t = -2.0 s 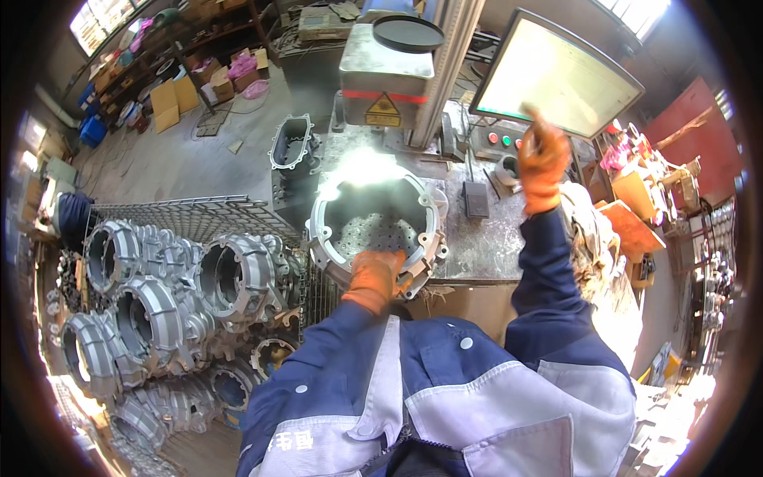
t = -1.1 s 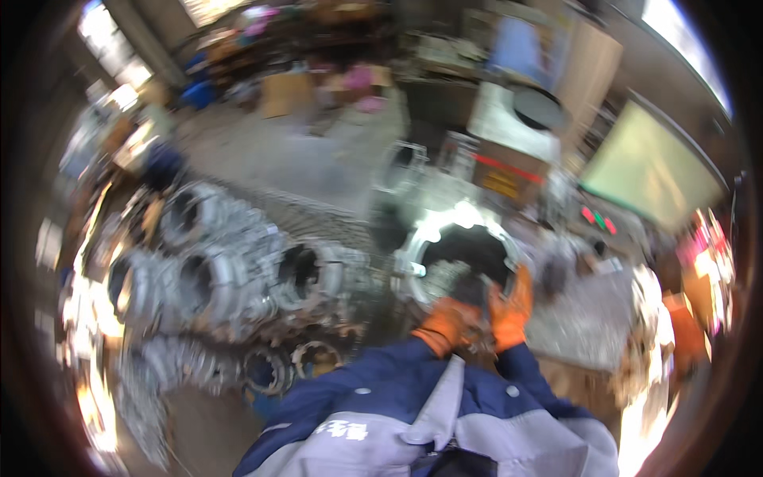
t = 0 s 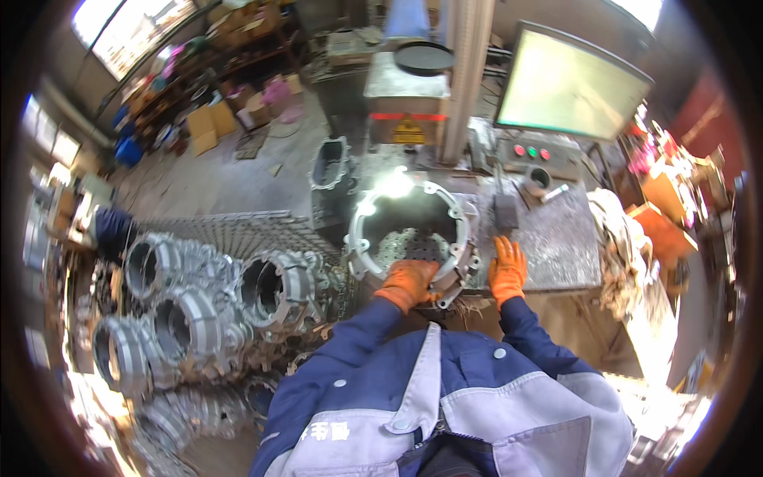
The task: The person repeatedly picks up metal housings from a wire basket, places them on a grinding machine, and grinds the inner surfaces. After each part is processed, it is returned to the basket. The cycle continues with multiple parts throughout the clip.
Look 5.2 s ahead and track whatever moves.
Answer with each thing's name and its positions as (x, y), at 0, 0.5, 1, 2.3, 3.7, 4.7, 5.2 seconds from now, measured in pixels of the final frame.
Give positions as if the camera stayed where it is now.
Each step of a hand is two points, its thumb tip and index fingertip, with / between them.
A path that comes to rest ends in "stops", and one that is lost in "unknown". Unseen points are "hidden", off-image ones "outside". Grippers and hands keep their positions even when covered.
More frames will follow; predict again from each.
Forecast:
right hand: (495, 261)/(497, 238) (505, 241)/(510, 220) (507, 242)/(509, 222) outside outside unknown

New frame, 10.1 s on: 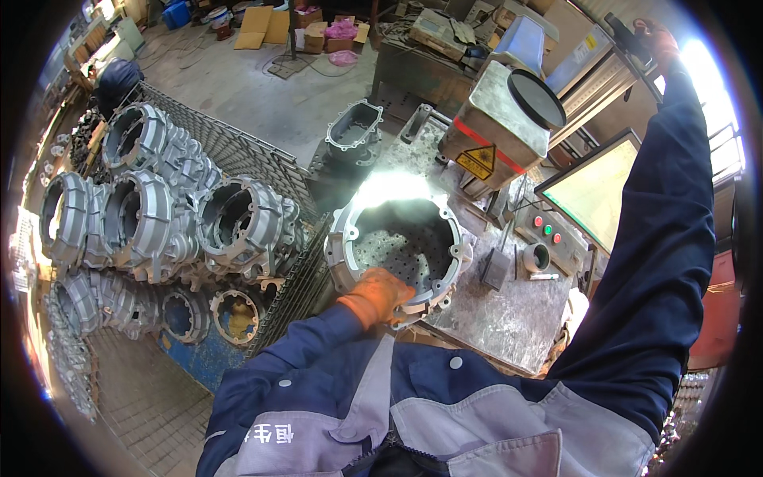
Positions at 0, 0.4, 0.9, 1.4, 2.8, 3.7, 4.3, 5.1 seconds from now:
right hand: (637, 23)/(640, 19) (645, 28)/(648, 23) (649, 31)/(651, 26) (651, 32)/(651, 26) (539, 266)/(546, 246) (469, 306)/(479, 295) (457, 316)/(463, 309) (459, 312)/(464, 308)

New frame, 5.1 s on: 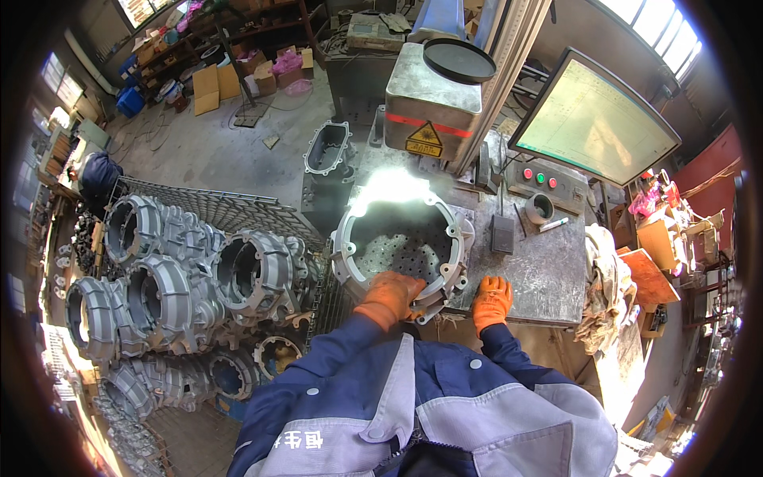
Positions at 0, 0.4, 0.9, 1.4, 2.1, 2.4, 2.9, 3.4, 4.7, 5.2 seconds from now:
round aluminium bell housing: (399, 249) (400, 249) (400, 250) (399, 248) (403, 249) (406, 252) (501, 350) (509, 468) hidden hidden
left hand: (419, 315)/(413, 290) (419, 314)/(413, 289) (419, 311)/(411, 288) (415, 312)/(408, 289) (429, 306)/(421, 294) (419, 326)/(412, 320) (442, 426)/(445, 412) outside unknown
right hand: (483, 287)/(486, 282) (483, 289)/(485, 280) (459, 306)/(454, 321) (420, 342)/(412, 325) (418, 327)/(409, 320) (406, 329)/(399, 321) (450, 415)/(445, 396) outside/(452, 472) unknown

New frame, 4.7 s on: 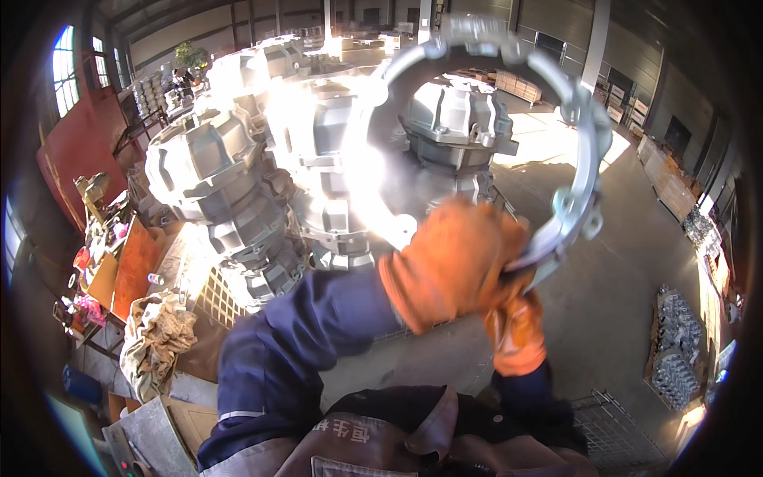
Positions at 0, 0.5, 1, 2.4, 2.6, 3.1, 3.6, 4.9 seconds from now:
round aluminium bell housing: (479, 155) (437, 20) (380, 18) hidden hidden hidden hidden hidden
left hand: (522, 273)/(504, 247) (479, 6)/(476, 7) (399, 5)/(397, 2) (489, 29)/(479, 20) (578, 120)/(578, 113) (589, 375)/(596, 372) (607, 416)/(616, 401) (611, 390)/(625, 388)
right hand: (517, 298)/(503, 272) (475, 65)/(469, 66) (403, 41)/(393, 47) (546, 246)/(542, 236) (524, 316)/(518, 319) (458, 459)/(450, 463) outside outside

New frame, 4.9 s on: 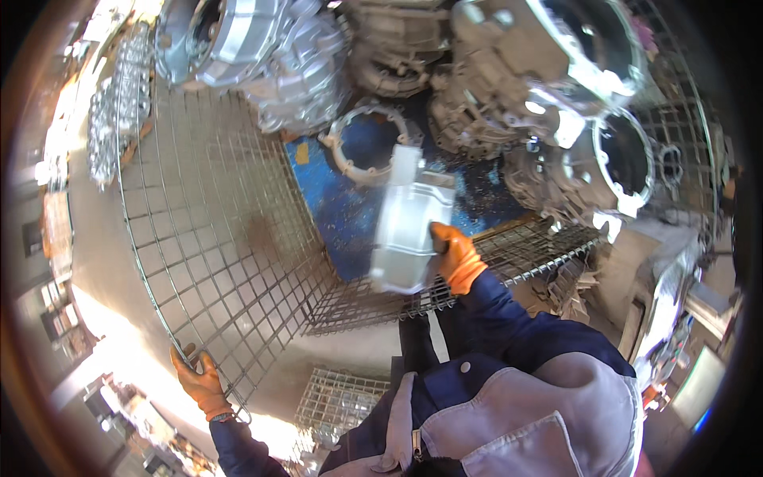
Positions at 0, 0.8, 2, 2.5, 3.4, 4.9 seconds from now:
round aluminium bell housing: (411, 223) (631, 406) (676, 317) (662, 304) (658, 305) (667, 314)
left hand: (201, 355)/(174, 339) (523, 343)/(533, 326) (630, 294)/(620, 287) (642, 329)/(647, 318) (643, 328)/(648, 320) (642, 337)/(647, 320)
right hand: (435, 226)/(427, 224) (628, 394)/(646, 401) (689, 327)/(688, 320) (615, 335)/(616, 328) (617, 331)/(614, 328) (638, 353)/(642, 348)

